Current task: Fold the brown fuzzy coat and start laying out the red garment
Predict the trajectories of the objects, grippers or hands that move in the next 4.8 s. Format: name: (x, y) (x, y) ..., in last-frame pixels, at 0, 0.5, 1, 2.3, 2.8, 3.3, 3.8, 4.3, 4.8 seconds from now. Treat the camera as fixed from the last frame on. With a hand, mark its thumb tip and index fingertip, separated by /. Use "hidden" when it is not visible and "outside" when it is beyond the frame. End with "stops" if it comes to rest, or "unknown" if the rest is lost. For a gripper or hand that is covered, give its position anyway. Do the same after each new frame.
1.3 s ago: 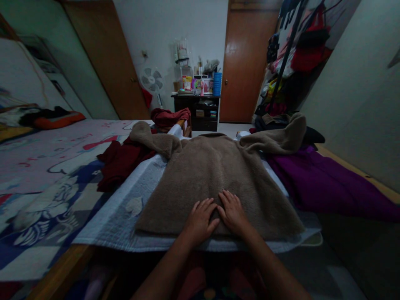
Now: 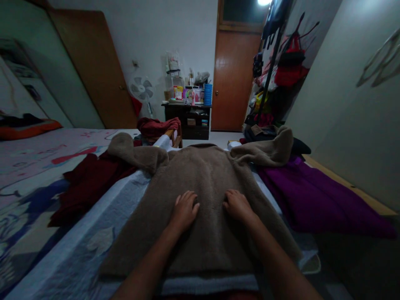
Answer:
brown fuzzy coat: (201, 198) (201, 198) (201, 198) (200, 179) (200, 180) (199, 181) (199, 181) (198, 182) (196, 185)
left hand: (197, 204)/(198, 197) (215, 197)/(216, 193) (213, 181)/(214, 182) (213, 179)/(214, 173) (214, 179)/(214, 173) (212, 173)/(213, 170) (211, 170)/(211, 165) (211, 172)/(212, 161) (216, 173)/(214, 163)
right hand: (224, 203)/(223, 196) (220, 192)/(219, 184) unknown

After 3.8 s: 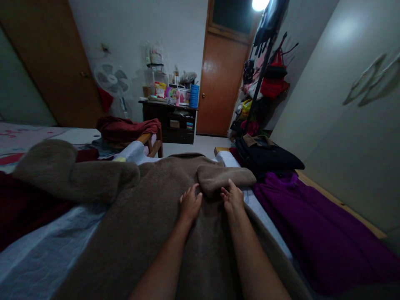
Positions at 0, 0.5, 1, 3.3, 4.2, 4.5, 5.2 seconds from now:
brown fuzzy coat: (182, 218) (182, 218) (177, 222) (161, 238) (157, 241) stops
left hand: (200, 194)/(199, 185) (199, 196)/(200, 181) (206, 198)/(203, 183) (157, 203)/(141, 188) (208, 250)/(208, 230) (213, 256)/(208, 231) (213, 257)/(212, 236)
right hand: (228, 180)/(230, 184) (211, 184)/(214, 185) (244, 212)/(242, 203) (212, 270)/(214, 238) (217, 297)/(216, 259) (222, 296)/(217, 262) outside

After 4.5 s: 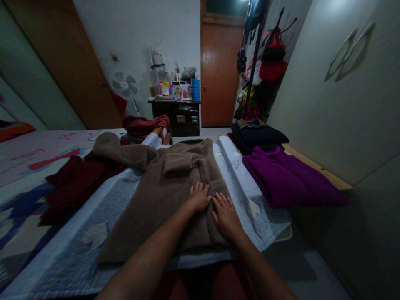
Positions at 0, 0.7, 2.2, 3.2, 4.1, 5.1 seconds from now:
brown fuzzy coat: (176, 193) (175, 193) (182, 186) (182, 184) (182, 184) (181, 181)
left hand: (211, 197)/(208, 186) (210, 197)/(210, 187) (201, 175)/(205, 172) (195, 163)/(199, 162) (194, 165)/(193, 160) (194, 159)/(184, 153)
right hand: (214, 212)/(212, 198) (224, 217)/(215, 215) (205, 175)/(207, 168) (204, 175)/(206, 167) (205, 168)/(206, 169) (203, 164)/(203, 160)

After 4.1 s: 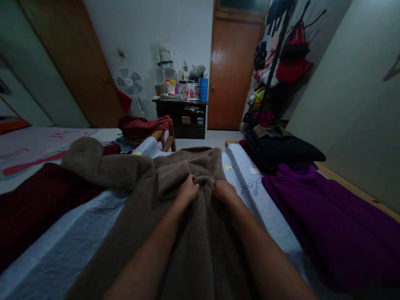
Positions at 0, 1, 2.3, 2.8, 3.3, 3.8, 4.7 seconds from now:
brown fuzzy coat: (180, 213) (179, 207) (183, 204) (184, 200) stops
left hand: (198, 185)/(197, 178) (198, 176)/(185, 167) (204, 186)/(207, 182) (221, 156)/(219, 150) (217, 158)/(217, 156) unknown
right hand: (213, 190)/(213, 191) (209, 182)/(209, 177) (211, 185)/(214, 175) (211, 185)/(214, 175) (214, 184)/(216, 175) stops

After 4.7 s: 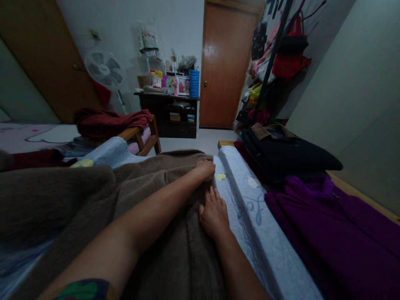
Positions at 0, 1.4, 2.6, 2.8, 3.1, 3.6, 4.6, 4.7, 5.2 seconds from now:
brown fuzzy coat: (158, 227) (158, 230) (155, 236) (155, 235) (155, 234) (153, 242) outside stops
left hand: (212, 170)/(213, 168) (211, 178)/(214, 171) (198, 199)/(202, 188) (198, 199)/(202, 189) (198, 199)/(202, 188) (197, 198)/(202, 189) (190, 288)/(203, 251) outside/(205, 265) outside/(203, 278)
right hand: (202, 206)/(207, 190) (201, 206)/(207, 190) (204, 193)/(208, 182) (206, 183)/(208, 173) (202, 175)/(207, 167) (203, 196)/(208, 185) (210, 258)/(209, 235) (209, 266)/(209, 240) outside/(220, 294)

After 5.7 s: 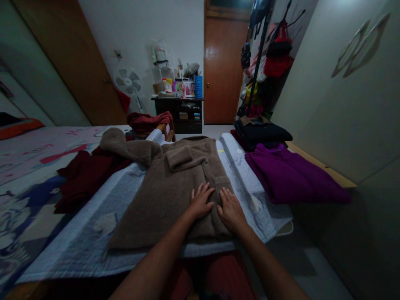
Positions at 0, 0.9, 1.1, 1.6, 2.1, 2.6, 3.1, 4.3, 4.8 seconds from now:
brown fuzzy coat: (179, 188) (179, 188) (179, 188) (183, 182) (182, 177) (181, 176) (182, 177) (182, 178) (181, 173)
left hand: (212, 203)/(214, 190) (208, 208)/(212, 202) (200, 188)/(204, 184) (179, 164)/(176, 157) (177, 159)/(177, 159) (176, 150)/(180, 156) (178, 159)/(171, 149) unknown
right hand: (219, 206)/(220, 192) (213, 175)/(212, 177) (207, 167)/(204, 164) (204, 166)/(203, 167) (207, 149)/(206, 145) (205, 152)/(206, 148) (207, 150)/(206, 146) (204, 149)/(204, 145) (209, 146)/(208, 142)

